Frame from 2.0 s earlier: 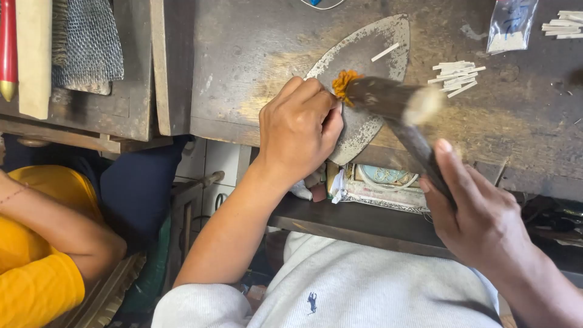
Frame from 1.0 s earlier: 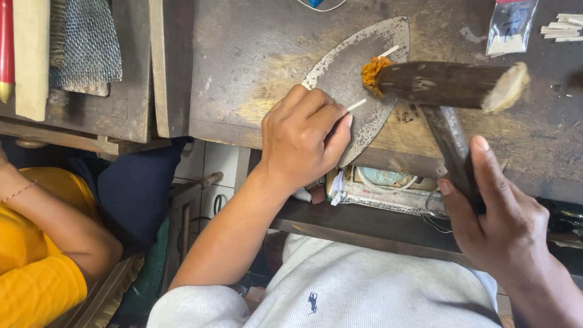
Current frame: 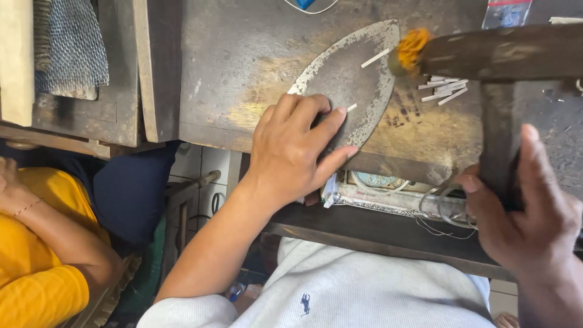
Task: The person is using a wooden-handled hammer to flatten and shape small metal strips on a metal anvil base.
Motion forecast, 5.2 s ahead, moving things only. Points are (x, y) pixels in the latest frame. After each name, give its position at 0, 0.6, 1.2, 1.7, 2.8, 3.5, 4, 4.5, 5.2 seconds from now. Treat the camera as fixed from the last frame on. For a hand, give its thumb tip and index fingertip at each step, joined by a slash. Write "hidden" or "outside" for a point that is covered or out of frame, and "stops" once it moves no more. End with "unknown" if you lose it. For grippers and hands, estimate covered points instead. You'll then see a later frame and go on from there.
wooden-handled hammer with orange wrap: (499, 77) (561, 38) (563, 48) (521, 49) (570, 110) (403, 125) (443, 136) (459, 110) (395, 118)
small silver metal strip: (349, 108) (361, 82) (374, 57) stops
small silver metal strip: hidden hidden hidden hidden (342, 105) (342, 105) (342, 105) (338, 108) (320, 110)
left hand: (358, 146)/(339, 114) (354, 123)/(355, 117) (444, 94)/(456, 83) (445, 81)/(462, 82) (121, 185)/(127, 186) unknown
right hand: (473, 176)/(535, 133) (497, 164)/(566, 99) (504, 166)/(562, 99) (496, 166)/(544, 107) (509, 149)/(576, 85) (419, 212)/(444, 171) (440, 224)/(483, 169) (456, 208)/(502, 175) (429, 198)/(440, 165)

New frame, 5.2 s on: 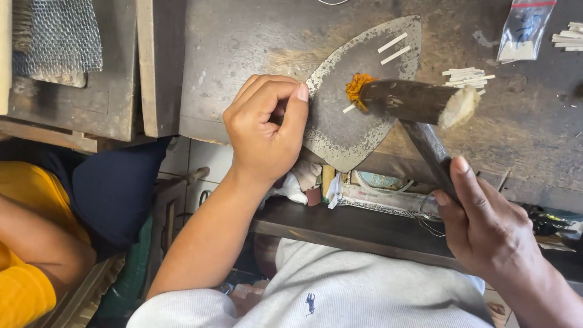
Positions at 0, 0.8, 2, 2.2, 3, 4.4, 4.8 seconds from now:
wooden-handled hammer with orange wrap: (414, 118) (410, 127) (371, 124) (368, 123) (417, 109) (310, 201) (409, 131)
small silver metal strip: (352, 108) hidden (392, 239) (390, 238) hidden (393, 191) (393, 218)
left hand: (299, 89)/(305, 103) (320, 102)/(317, 107) (381, 237)/(384, 237) (377, 234)/(380, 239) (343, 110)/(336, 118) (386, 214)/(385, 204) (387, 223)/(393, 222)
right hand: (446, 200)/(463, 167) (444, 205)/(463, 175) (399, 234)/(424, 181) (399, 235)/(424, 181) (452, 209)/(472, 175) (394, 219)/(409, 202) (405, 213)/(453, 185)

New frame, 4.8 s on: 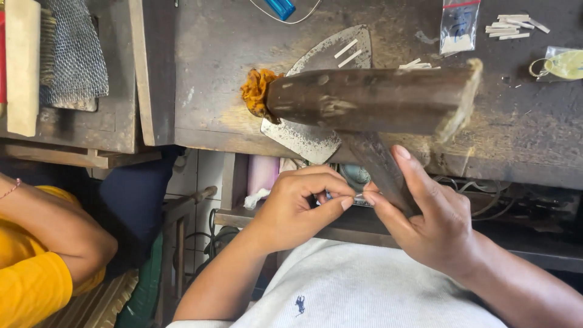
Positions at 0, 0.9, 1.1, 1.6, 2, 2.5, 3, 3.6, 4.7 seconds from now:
wooden-handled hammer with orange wrap: (363, 118) (387, 106) (382, 111) (390, 108) (411, 101) (432, 101) (401, 108) (486, 39) (516, 14)
small silver metal strip: (358, 196) (325, 107) (321, 106) (326, 106) (327, 102) (323, 104) (323, 104) (323, 104) (342, 54)
left hand: (349, 199)/(355, 197) (313, 111)/(315, 115) (314, 109)/(311, 113) (312, 109)/(310, 115) (310, 105)/(311, 108) (257, 67)/(261, 90) (258, 69)/(255, 96) (301, 93)/(295, 82) (351, 61)/(354, 53)
right hand: (371, 192)/(402, 159) (420, 185)/(434, 151) (420, 187)/(433, 154) (422, 181)/(438, 150) (431, 182)/(454, 150) (429, 181)/(457, 143) (418, 183)/(442, 144) (457, 153)/(496, 102) (500, 143)/(528, 72)

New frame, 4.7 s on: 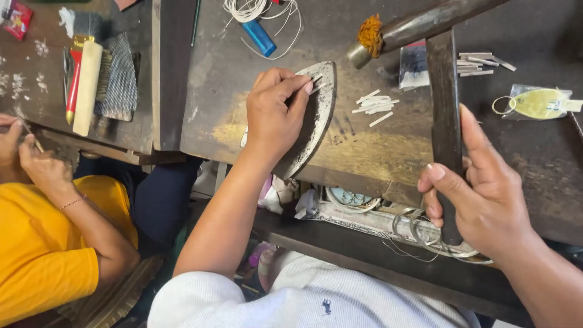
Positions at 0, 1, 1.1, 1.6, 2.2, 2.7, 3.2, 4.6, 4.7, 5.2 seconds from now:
wooden-handled hammer with orange wrap: (442, 50) (439, 52) (438, 51) (437, 44) (413, 157) (360, 120) (341, 125) (332, 121) (338, 122) (324, 125)
left hand: (305, 86)/(309, 80) (362, 85)/(364, 74) (361, 85)/(363, 77) (270, 107)/(274, 107) (230, 59)/(239, 66) (253, 53)/(262, 61) (263, 46)/(273, 58) (261, 50)/(272, 61) (263, 49)/(274, 61) (266, 50)/(279, 58)
right hand: (434, 172)/(462, 104) (434, 171)/(459, 109) (433, 170)/(458, 108) (419, 164)/(431, 109) (378, 218)/(390, 198) (363, 193)/(368, 157) (349, 193)/(349, 155) (346, 188)/(346, 151) (346, 187)/(346, 150) (336, 187)/(337, 153)

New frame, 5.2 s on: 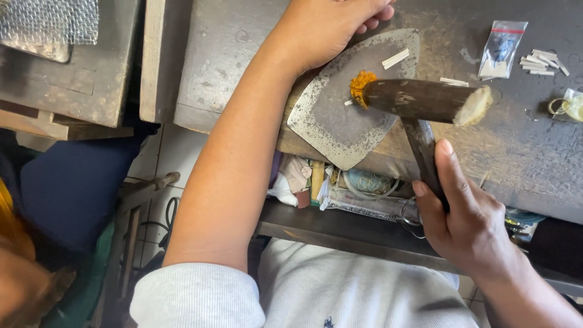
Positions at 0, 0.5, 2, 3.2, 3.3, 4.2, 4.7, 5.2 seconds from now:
wooden-handled hammer with orange wrap: (416, 116) (405, 119) (538, 93) (419, 116) (414, 118) (502, 90) (410, 102) (430, 99)
small silver metal strip: (350, 103) (350, 103) (350, 103) (396, 221) (395, 220) hidden hidden (348, 97)
left hand: (383, 2)/(385, 18) outside/(386, 20) (392, 24)/(388, 28) (411, 242)/(422, 232) (412, 238)/(416, 231) (345, 117)/(350, 117) (338, 102)/(334, 111) (339, 102)/(336, 108)
right hand: (422, 189)/(446, 152) (418, 188)/(437, 151) (482, 171)/(551, 134) (413, 224)/(444, 149) (412, 225)/(438, 152) (469, 195)/(531, 140) (439, 177)/(452, 135) (443, 175)/(465, 138)

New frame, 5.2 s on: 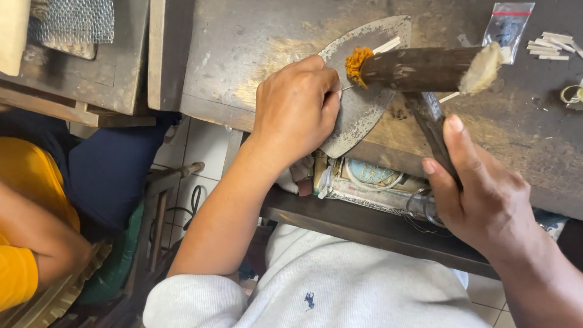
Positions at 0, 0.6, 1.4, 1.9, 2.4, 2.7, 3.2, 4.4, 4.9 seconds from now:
wooden-handled hammer with orange wrap: (419, 87) (437, 105) (395, 160) (487, 106) (500, 78) (415, 100) (395, 95) (445, 79) (452, 89)
small silver metal strip: (347, 87) (378, 140) (386, 191) (399, 205) (361, 128) (342, 90) hidden (351, 85) (351, 85)
left hand: (330, 91)/(329, 97) (356, 141)/(360, 154) (379, 184)/(386, 193) (389, 205)/(392, 206) (347, 130)/(349, 138) (329, 95)/(324, 102) (332, 95)/(320, 103) (354, 51)/(341, 70) outside/(307, 10)
right hand: (434, 164)/(451, 126) (419, 181)/(466, 148) (392, 196)/(423, 194) (410, 202)/(504, 154) (456, 171)/(529, 143) (434, 174)/(459, 138) (423, 170)/(437, 132) (433, 164)/(470, 123) (445, 167)/(479, 132)

